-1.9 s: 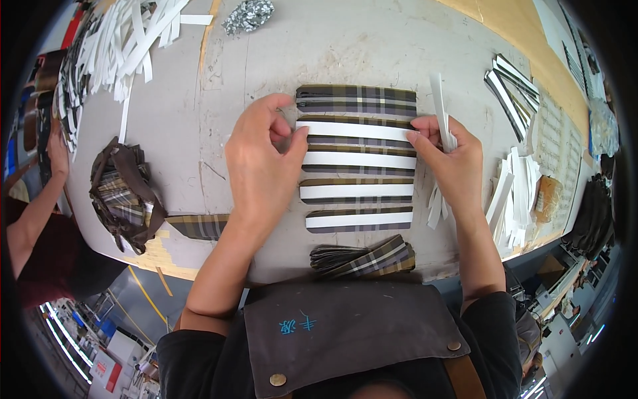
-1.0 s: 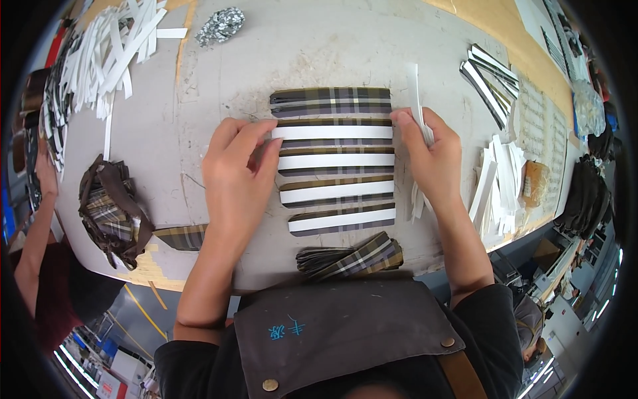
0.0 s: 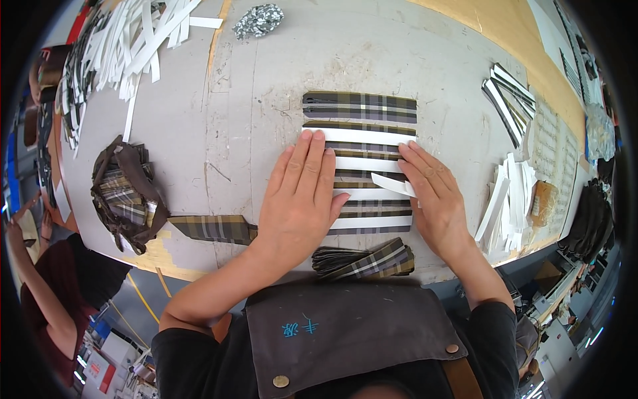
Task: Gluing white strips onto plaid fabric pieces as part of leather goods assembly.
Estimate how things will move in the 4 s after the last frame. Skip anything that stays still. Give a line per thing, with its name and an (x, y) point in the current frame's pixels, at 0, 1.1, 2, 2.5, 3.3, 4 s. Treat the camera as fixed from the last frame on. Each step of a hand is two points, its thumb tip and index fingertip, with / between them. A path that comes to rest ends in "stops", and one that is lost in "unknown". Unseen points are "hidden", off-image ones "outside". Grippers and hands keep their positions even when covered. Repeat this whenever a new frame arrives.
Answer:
bunch of white strips: (401, 188) (420, 194) (442, 197) (462, 168) (449, 133) (395, 131)
white strip: hidden (391, 186) (377, 141) (382, 133) (362, 108) (353, 105)
left hand: (334, 196)/(329, 153) (346, 177)/(349, 171) (315, 120)/(324, 100) (311, 126)/(313, 118) (304, 104)/(300, 78) (290, 106)/(296, 95)
right hand: (417, 193)/(404, 162) (400, 200)/(396, 177) (426, 179)/(425, 163) (431, 158)/(432, 150) (413, 112)/(422, 120) (384, 126)/(374, 104)

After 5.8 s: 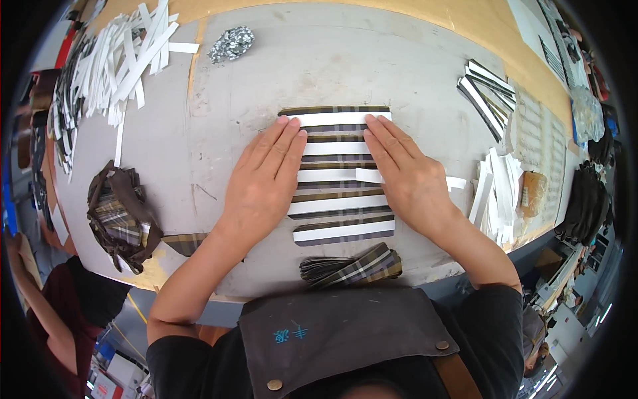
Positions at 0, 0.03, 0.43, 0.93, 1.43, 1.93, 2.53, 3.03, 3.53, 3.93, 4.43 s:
bunch of white strips: (399, 178) (399, 177) (396, 174) (456, 150) (463, 137) stops
plaid fabric piece: (337, 119) (337, 119) (337, 119) (337, 119) (337, 119) (337, 119) (337, 119) (337, 119) (337, 119) (337, 119) (330, 103)
plaid fabric piece: (337, 149) (337, 149) (337, 149) (337, 149) (337, 149) (337, 149) (337, 149) (337, 149) (337, 149) (344, 132) (330, 113)
plaid fabric piece with white strip: (339, 176) (339, 176) (339, 176) (339, 176) (339, 176) (339, 176) (339, 176) (325, 166) (339, 175) (337, 136) (326, 118)
plaid fabric piece with white strip: (340, 204) (340, 204) (340, 204) (340, 204) (340, 204) (340, 204) (333, 205) (342, 194) (342, 178) (336, 137) (325, 119)
plaid fabric piece with white strip: (344, 231) (344, 231) (344, 231) (344, 231) (344, 231) (344, 231) (333, 214) (342, 196) (342, 179) (335, 138) (324, 121)
left hand: (286, 162)/(299, 132) (286, 161)/(299, 132) (312, 179)/(320, 146) (248, 149)/(228, 110) (329, 183)/(325, 133) (282, 188)/(276, 155) (287, 188)/(280, 185) (283, 162)/(279, 148) (289, 167)/(286, 161) (260, 137)/(264, 120) (253, 104)/(266, 97)
right hand: (391, 163)/(373, 133) (391, 163)/(373, 133) (386, 158)/(364, 130) (440, 141)/(451, 99) (337, 166)/(340, 114) (354, 175)/(360, 130) (322, 219)/(328, 196) (328, 195)/(332, 173) (324, 184)/(328, 152) (304, 147)/(311, 123) (298, 126)/(303, 109)

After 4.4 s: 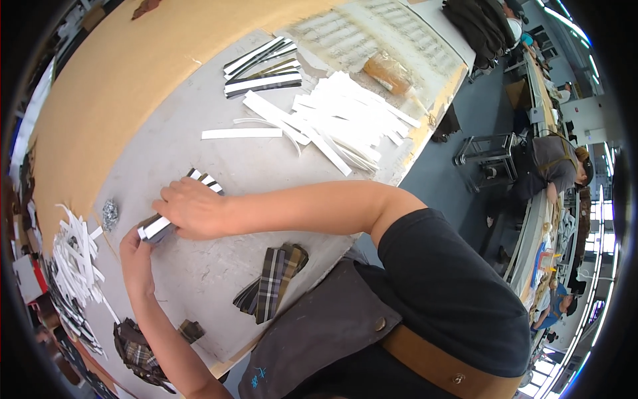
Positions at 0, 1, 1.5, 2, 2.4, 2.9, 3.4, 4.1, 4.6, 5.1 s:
plaid fabric piece: hidden hidden (255, 276) (223, 241) (182, 202) (192, 212) (168, 199) stops
plaid fabric piece: hidden hidden hidden hidden hidden (199, 218) (193, 216) (192, 217) (187, 217) (184, 213)
left hand: (149, 234)/(153, 224) (276, 303)/(256, 296) (239, 294)/(236, 292) (209, 265)/(205, 264) (166, 220)/(156, 219) (176, 232)/(170, 232) (155, 213)/(154, 212) (177, 233)/(166, 236) (174, 236)/(174, 235) (183, 239)/(175, 230)
right hand: (179, 225)/(171, 213) (281, 243)/(253, 224) (268, 274)/(260, 267) (246, 220)/(238, 212) (202, 173)/(197, 166) (212, 180)/(204, 173) (178, 175)/(173, 167) (216, 174)/(202, 168) (204, 193)/(193, 186) (219, 193)/(204, 193)

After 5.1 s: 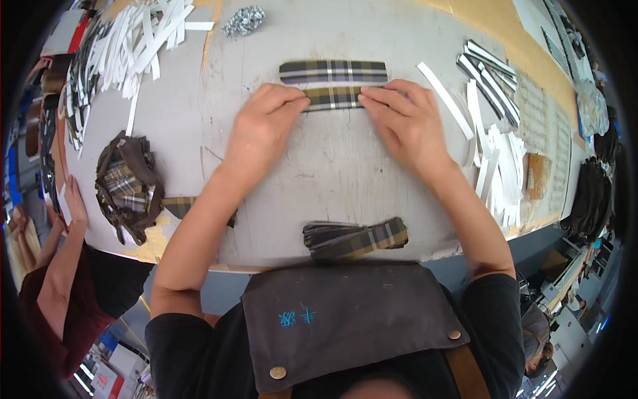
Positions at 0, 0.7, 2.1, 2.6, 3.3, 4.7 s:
plaid fabric piece: hidden (345, 233) (337, 124) stops
plaid fabric piece: hidden hidden (350, 234) (350, 233) (349, 229) (340, 149)
left hand: (300, 115)/(306, 101) (337, 254)/(331, 239) (331, 245)/(325, 232) (338, 247)/(331, 237) (332, 242)/(329, 233) (332, 248)/(329, 240)
right hand: (378, 116)/(368, 101) (365, 245)/(359, 226) (372, 225)/(366, 206) (365, 243)/(360, 226) stops

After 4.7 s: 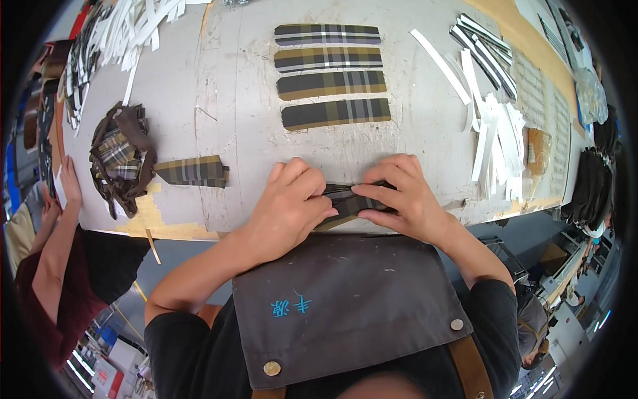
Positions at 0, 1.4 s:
plaid fabric piece: (346, 202) (338, 141)
left hand: (328, 217)/(325, 207) (310, 185)/(305, 167)
right hand: (368, 215)/(361, 192) (362, 188)/(360, 169)

